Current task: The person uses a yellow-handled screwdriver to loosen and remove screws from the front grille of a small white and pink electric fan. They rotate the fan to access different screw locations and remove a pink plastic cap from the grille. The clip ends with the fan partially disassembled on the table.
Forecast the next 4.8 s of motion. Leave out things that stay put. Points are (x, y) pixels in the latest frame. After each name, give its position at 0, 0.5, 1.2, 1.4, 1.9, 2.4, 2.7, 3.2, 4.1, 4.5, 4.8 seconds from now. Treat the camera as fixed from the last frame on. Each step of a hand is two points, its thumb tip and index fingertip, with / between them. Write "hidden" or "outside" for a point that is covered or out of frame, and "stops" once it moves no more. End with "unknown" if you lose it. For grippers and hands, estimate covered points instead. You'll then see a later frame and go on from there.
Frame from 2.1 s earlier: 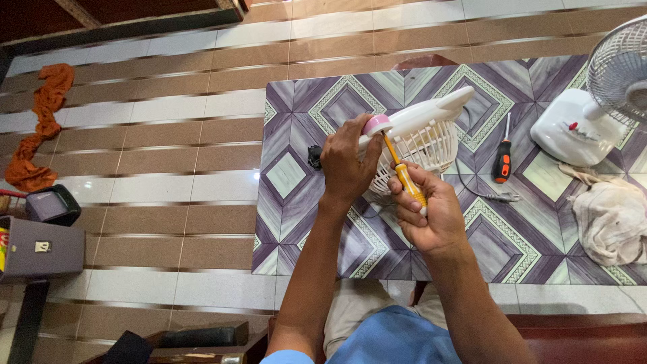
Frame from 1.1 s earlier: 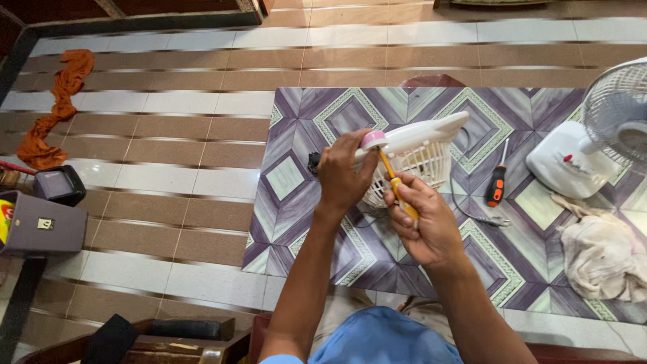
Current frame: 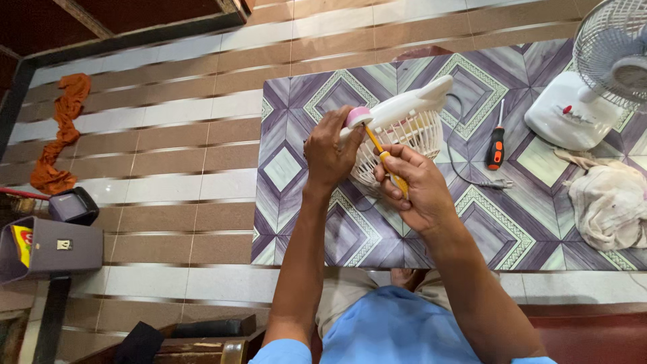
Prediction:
right hand: (390, 159)/(381, 151) (388, 161)/(380, 152) (375, 173)/(380, 149) (399, 160)/(385, 144) (383, 168)/(387, 155) (390, 169)/(398, 157) (397, 162)/(404, 151) (394, 168)/(410, 157) (389, 176)/(405, 168) (388, 180)/(407, 171) (390, 182)/(405, 173)

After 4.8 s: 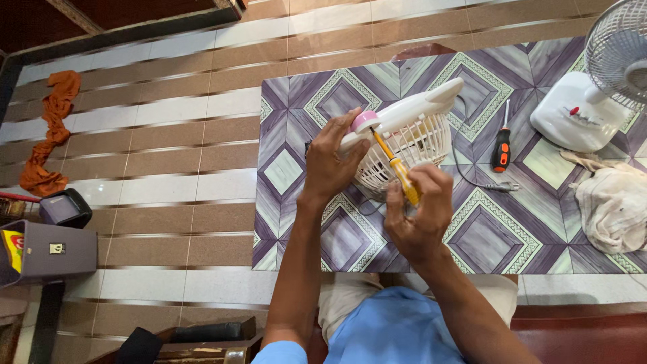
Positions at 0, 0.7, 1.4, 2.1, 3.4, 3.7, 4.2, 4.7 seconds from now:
yellow-handled screwdriver: (398, 167) (398, 166) (397, 171) (381, 186) (374, 183) (378, 182) stops
left hand: (370, 140)/(360, 106) (363, 151)/(346, 115) (362, 154)/(344, 120) (361, 154)/(344, 121) stops
right hand: (397, 189)/(413, 180) (399, 184)/(411, 177) (394, 179)/(407, 170) (380, 193)/(388, 183) (368, 190)/(372, 183) (393, 177)/(382, 170) (394, 183)/(384, 174) (387, 180)/(373, 193)

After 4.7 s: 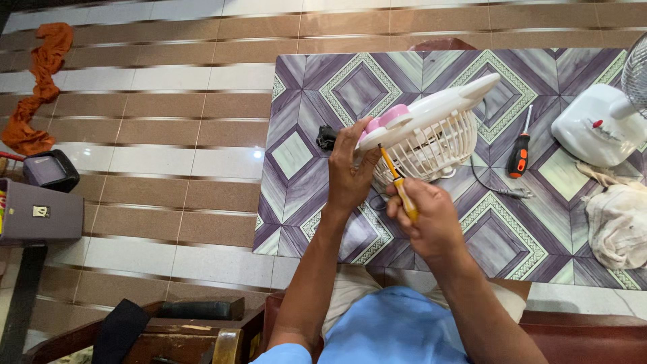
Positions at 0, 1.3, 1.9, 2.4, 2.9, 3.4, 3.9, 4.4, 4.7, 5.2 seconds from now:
yellow-handled screwdriver: (399, 183) (408, 183) (397, 184) (383, 191) (383, 188) (385, 185) (383, 184) (380, 185) (382, 185) (389, 185)
left hand: (382, 144)/(369, 116) (383, 151)/(365, 116) (382, 154)/(358, 118) (383, 156)/(363, 122) (382, 157)/(366, 123) (360, 156)/(361, 127) (362, 152)/(361, 126) (365, 155)/(363, 128) (363, 155)/(361, 128) (356, 140)/(366, 124)
right hand: (406, 179)/(390, 190) (408, 193)/(428, 177) (398, 197)/(403, 186) (378, 199)/(385, 187) (382, 194)/(384, 186) (385, 189)/(388, 182) (381, 190)/(384, 183) (382, 184)/(381, 179) (392, 187)/(383, 174) (383, 186)/(397, 181)

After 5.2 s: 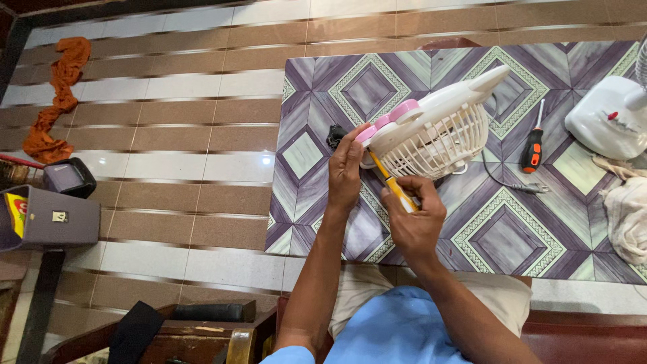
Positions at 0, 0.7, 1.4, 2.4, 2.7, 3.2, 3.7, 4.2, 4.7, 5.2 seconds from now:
small white fan: (437, 123) (439, 123) (436, 127) (432, 128) (429, 130) (428, 130) (429, 130) (432, 133) (429, 133) (423, 135)
yellow-handled screwdriver: (392, 183) (389, 186) (382, 192) (412, 193) (424, 188) (423, 189) (420, 192) (416, 198) stops
pink bow-shaped plastic cap: (385, 119) (396, 115) (395, 120) (393, 123) (391, 124) (389, 124) (390, 124) (401, 122) (398, 123) (395, 123)
left hand: (358, 140)/(368, 124) (382, 116)/(394, 112) (386, 121)/(393, 123) (380, 127)/(379, 133) (377, 126)/(376, 133) (375, 128)/(376, 135) (378, 127)/(380, 130) (397, 120)/(411, 115) (395, 124)/(407, 113) (391, 123)/(403, 115)
right hand: (387, 185)/(400, 179) (388, 190)/(400, 175) (382, 190)/(379, 196) (407, 198)/(413, 184) (427, 197)/(427, 182) (423, 193)/(436, 180) (434, 198)/(439, 191) (422, 207)/(433, 202) (413, 209)/(435, 204) (409, 204)/(425, 191)

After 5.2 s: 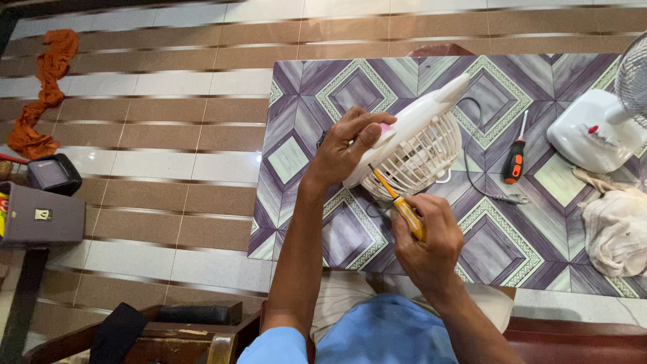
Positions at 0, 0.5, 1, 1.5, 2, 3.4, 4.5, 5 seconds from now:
yellow-handled screwdriver: (399, 203) (414, 185) (415, 181) (410, 184) (417, 178) (418, 193) (406, 203) (390, 206)
pink bow-shaped plastic cap: (383, 128) (381, 131) (380, 130) (380, 131) (378, 134) (369, 128) (365, 137) (370, 135)
left hand: (379, 128)/(392, 121) (377, 128)/(388, 121) (375, 128)/(388, 122) (375, 129)/(387, 122) (374, 131)/(386, 126) (365, 125)/(375, 117) (356, 148)/(361, 136) (358, 145)/(366, 132)
right hand: (396, 209)/(411, 196) (407, 192)/(420, 180) (408, 189)/(421, 176) (404, 192)/(415, 181) (420, 187)/(420, 181) (415, 197)/(430, 189) (405, 206)/(415, 202) (389, 209)/(397, 206)

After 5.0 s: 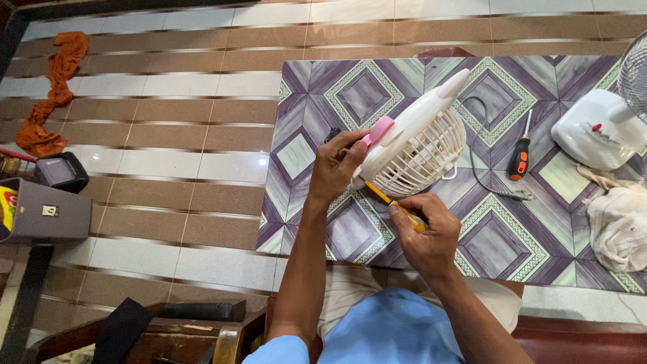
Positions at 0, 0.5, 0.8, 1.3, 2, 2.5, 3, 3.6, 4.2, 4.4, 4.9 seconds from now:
yellow-handled screwdriver: (394, 204) (394, 203) (392, 201) (386, 205) (391, 201) (391, 198) (387, 208) (387, 204) (382, 199) stops
left hand: (364, 143)/(371, 131) (364, 146)/(370, 130) (366, 147)/(371, 130) (363, 146)/(368, 131) (363, 144)/(371, 130) (359, 141)/(368, 128) (367, 144)/(377, 132) (360, 145)/(374, 132) (358, 146)/(366, 134) (362, 143)/(372, 143) (356, 144)/(365, 144)
right hand: (393, 207)/(402, 204) (395, 204)/(401, 202) (396, 202)/(397, 197) (385, 210)/(392, 199) (394, 201)/(395, 195) (395, 205)/(414, 186) (397, 201)/(381, 199) (378, 213)/(389, 203) (389, 203)/(381, 197) (378, 209)/(391, 197) (391, 199)/(381, 194)

